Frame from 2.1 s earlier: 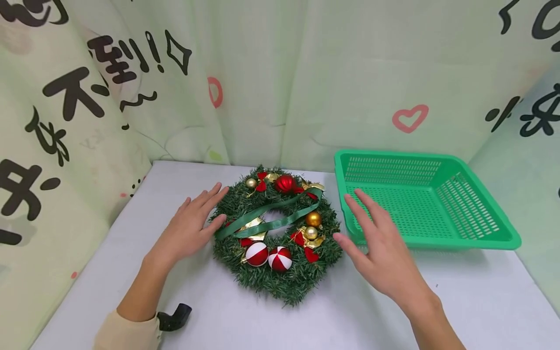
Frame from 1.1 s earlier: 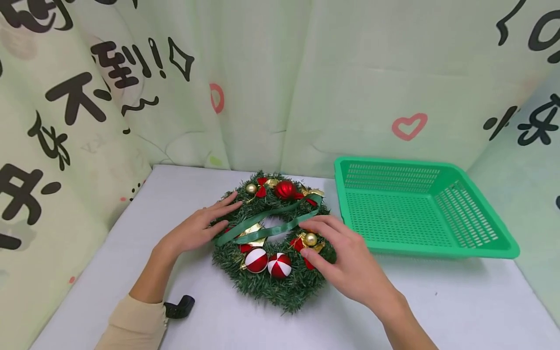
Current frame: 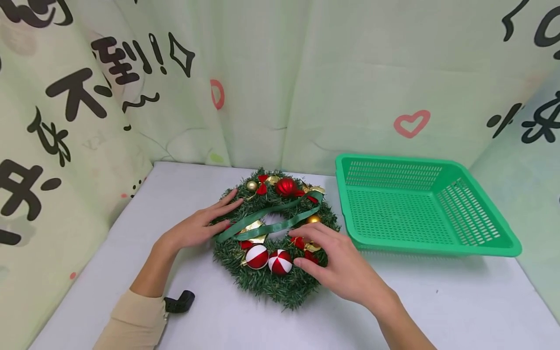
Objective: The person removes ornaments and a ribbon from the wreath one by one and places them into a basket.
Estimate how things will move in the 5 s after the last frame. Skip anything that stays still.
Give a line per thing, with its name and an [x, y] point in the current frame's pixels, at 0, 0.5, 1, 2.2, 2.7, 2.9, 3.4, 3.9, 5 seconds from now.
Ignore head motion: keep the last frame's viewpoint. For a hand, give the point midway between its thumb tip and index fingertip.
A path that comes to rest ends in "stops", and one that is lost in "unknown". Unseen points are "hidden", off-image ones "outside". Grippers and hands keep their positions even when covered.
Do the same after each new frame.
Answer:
red and white ball ornament: [280, 262] [280, 262] [280, 262] [282, 261] [284, 261] [283, 261] [287, 258] [293, 253] [316, 233]
right hand: [299, 246] [301, 245] [299, 248] [285, 260] [286, 261] [287, 261] [290, 259] [296, 253] [321, 234]

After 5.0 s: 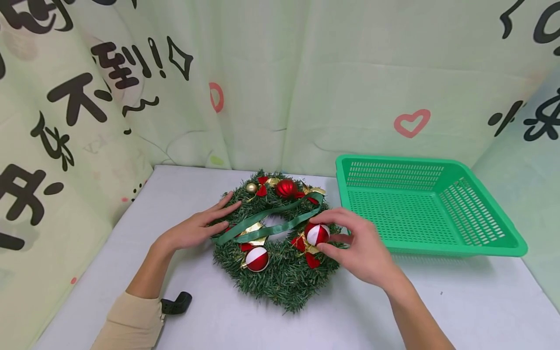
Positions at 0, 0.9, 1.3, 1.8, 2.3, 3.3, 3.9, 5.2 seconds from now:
red and white ball ornament: [317, 234] [348, 213] [365, 206] [372, 208] [372, 212] [363, 225] [354, 200] [354, 200]
right hand: [321, 235] [353, 213] [369, 205] [375, 204] [375, 208] [370, 213] [370, 214] [368, 210]

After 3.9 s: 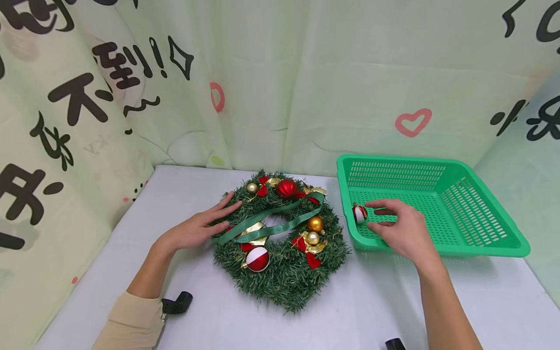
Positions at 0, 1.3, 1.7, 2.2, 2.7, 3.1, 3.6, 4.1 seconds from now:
right hand: [372, 214] [369, 210] [361, 210] [341, 217] [326, 226] [321, 230] [315, 236] [316, 238]

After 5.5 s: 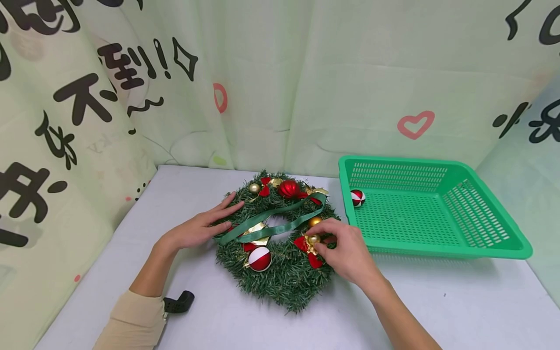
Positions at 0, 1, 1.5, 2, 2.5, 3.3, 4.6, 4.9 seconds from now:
small pale gold ball ornament: [314, 239] [315, 236] [319, 232] [324, 228] [332, 220] [348, 205] [369, 206] [370, 208]
right hand: [317, 240] [320, 236] [324, 232] [328, 227] [337, 220] [351, 204] [371, 204] [371, 205]

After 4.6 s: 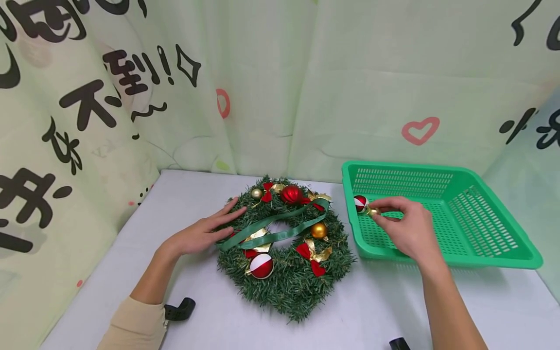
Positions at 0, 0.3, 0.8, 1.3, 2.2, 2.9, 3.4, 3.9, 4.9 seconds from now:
small pale gold ball ornament: [373, 212] [374, 214] [374, 214] hidden hidden hidden hidden [398, 234] [398, 234]
right hand: [374, 210] [374, 211] [375, 211] [377, 212] [374, 211] [363, 206] [351, 210] [335, 219] [322, 232]

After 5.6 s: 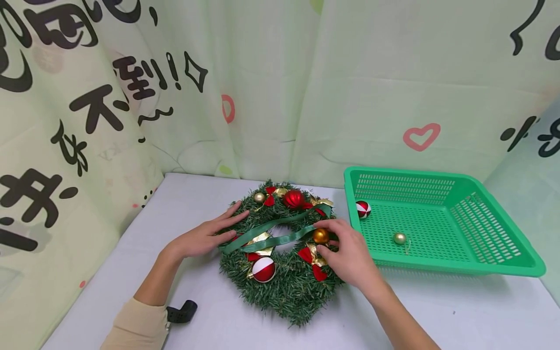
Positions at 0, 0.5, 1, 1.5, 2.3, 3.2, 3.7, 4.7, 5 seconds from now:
orange-gold ball ornament: [321, 236] [320, 238] [320, 239] [320, 237] [333, 231] [364, 218] [376, 215] [379, 220] [379, 222]
right hand: [322, 236] [323, 238] [324, 238] [325, 238] [337, 232] [367, 219] [377, 215] [379, 218] [380, 220]

